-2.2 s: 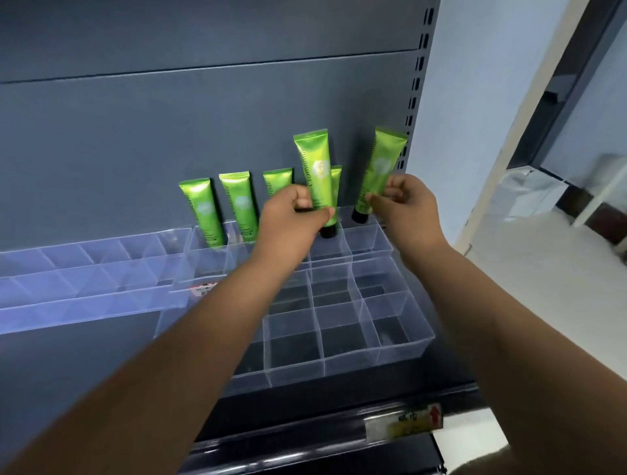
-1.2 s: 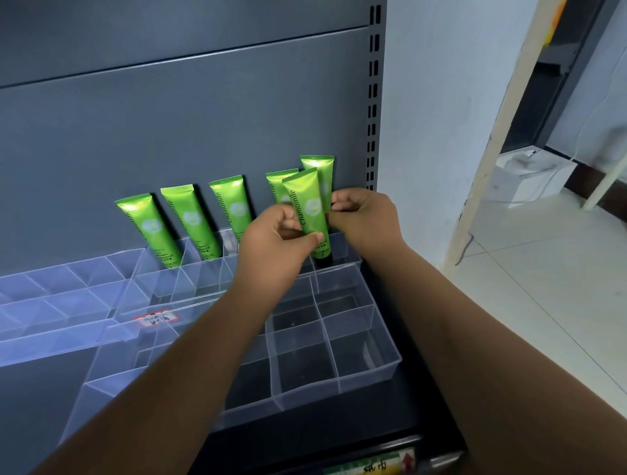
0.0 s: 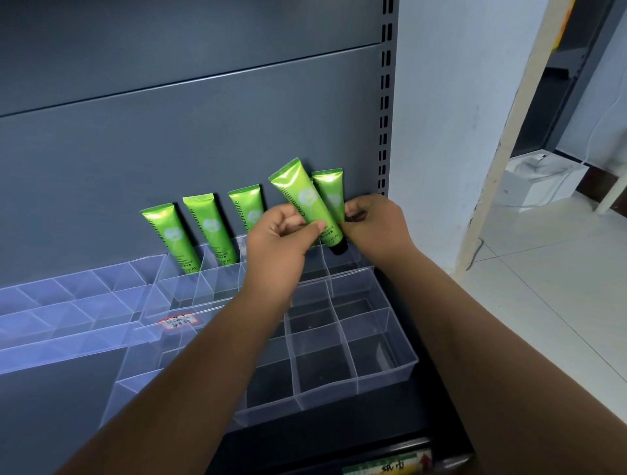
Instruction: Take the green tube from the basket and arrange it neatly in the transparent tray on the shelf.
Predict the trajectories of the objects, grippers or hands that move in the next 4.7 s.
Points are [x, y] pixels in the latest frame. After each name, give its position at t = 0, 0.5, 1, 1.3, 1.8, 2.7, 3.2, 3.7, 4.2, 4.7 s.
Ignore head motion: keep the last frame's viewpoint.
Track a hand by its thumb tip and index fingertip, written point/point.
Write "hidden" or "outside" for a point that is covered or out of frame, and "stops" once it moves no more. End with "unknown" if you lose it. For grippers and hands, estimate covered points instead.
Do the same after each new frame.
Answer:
green tube with black cap: [307, 203] [333, 204] [335, 212] [336, 213] [337, 212] [324, 220] stops
green tube with black cap: [331, 194] [332, 187] [333, 180] stops
left hand: [322, 224]/[307, 227] [330, 224]/[322, 206] [331, 232]/[324, 226] [326, 230]/[324, 225] [327, 220]/[326, 221] [314, 210]/[308, 214] outside unknown
right hand: [336, 225]/[339, 217] [344, 228]/[350, 210] [343, 213]/[346, 213] [343, 216]/[343, 212] [344, 211]/[344, 207] [332, 212]/[340, 208] outside unknown

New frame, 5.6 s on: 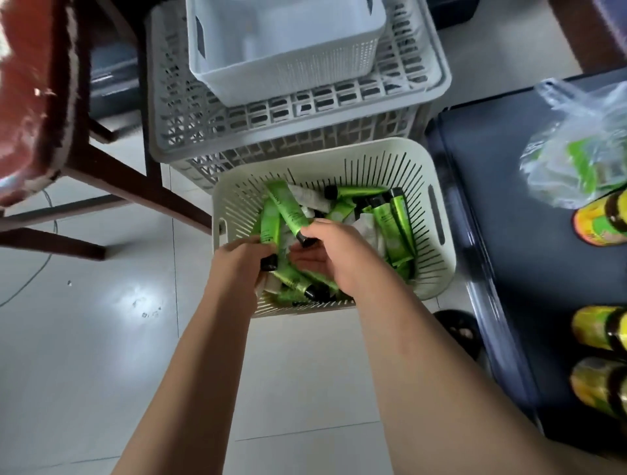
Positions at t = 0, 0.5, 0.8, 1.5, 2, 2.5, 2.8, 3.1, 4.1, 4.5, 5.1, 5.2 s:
green tube with black cap: [269, 231] [415, 91] hidden hidden hidden hidden hidden hidden hidden hidden hidden hidden
green tube with black cap: [290, 210] [512, 152] hidden hidden hidden hidden hidden hidden hidden hidden hidden hidden
left hand: [273, 251]/[273, 243] [431, 250]/[405, 175] unknown
right hand: [300, 238]/[297, 232] [457, 256]/[441, 232] unknown

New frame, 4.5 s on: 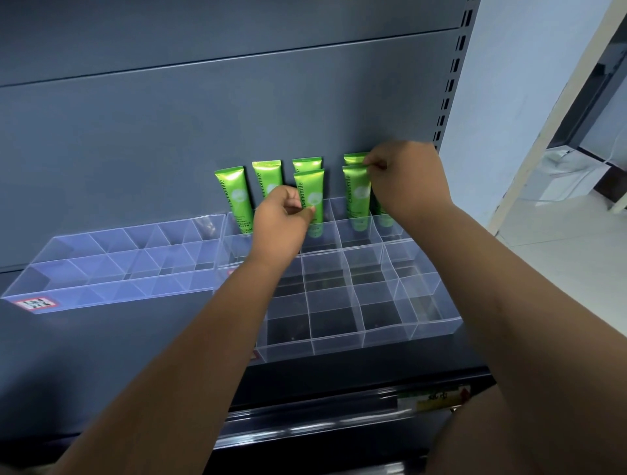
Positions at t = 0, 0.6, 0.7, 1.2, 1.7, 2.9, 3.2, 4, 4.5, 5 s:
left hand: [310, 209]/[300, 207] [308, 208]/[302, 206] [310, 204]/[302, 205] [261, 194]/[249, 204] outside outside outside outside outside outside
right hand: [383, 163]/[363, 162] [386, 161]/[370, 157] [383, 161]/[370, 155] [309, 191]/[317, 192] outside/[4, 281] outside outside outside outside outside

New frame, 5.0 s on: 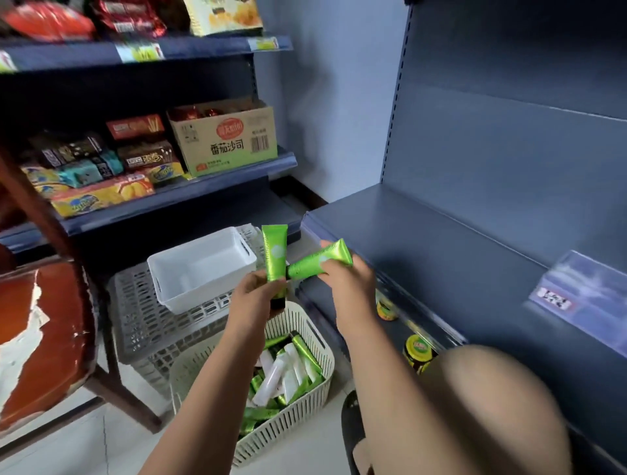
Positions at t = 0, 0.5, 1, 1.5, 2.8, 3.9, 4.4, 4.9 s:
green tube with black cap: [275, 259] [435, 218] outside outside outside outside outside outside
green tube with black cap: [318, 261] [534, 225] outside hidden outside outside outside outside
left hand: [284, 281]/[282, 280] [436, 241]/[433, 236] outside outside outside outside outside outside
right hand: [322, 266]/[319, 247] [559, 216]/[558, 209] outside unknown

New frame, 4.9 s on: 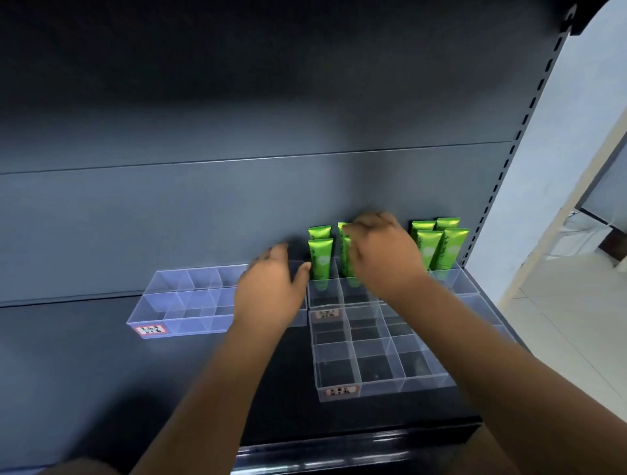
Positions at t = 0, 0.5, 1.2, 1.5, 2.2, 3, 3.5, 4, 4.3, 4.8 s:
left hand: [304, 262]/[285, 250] [42, 387]/outside outside outside outside outside outside outside outside outside
right hand: [359, 247]/[353, 241] [90, 359]/[116, 300] outside outside outside outside outside outside outside outside

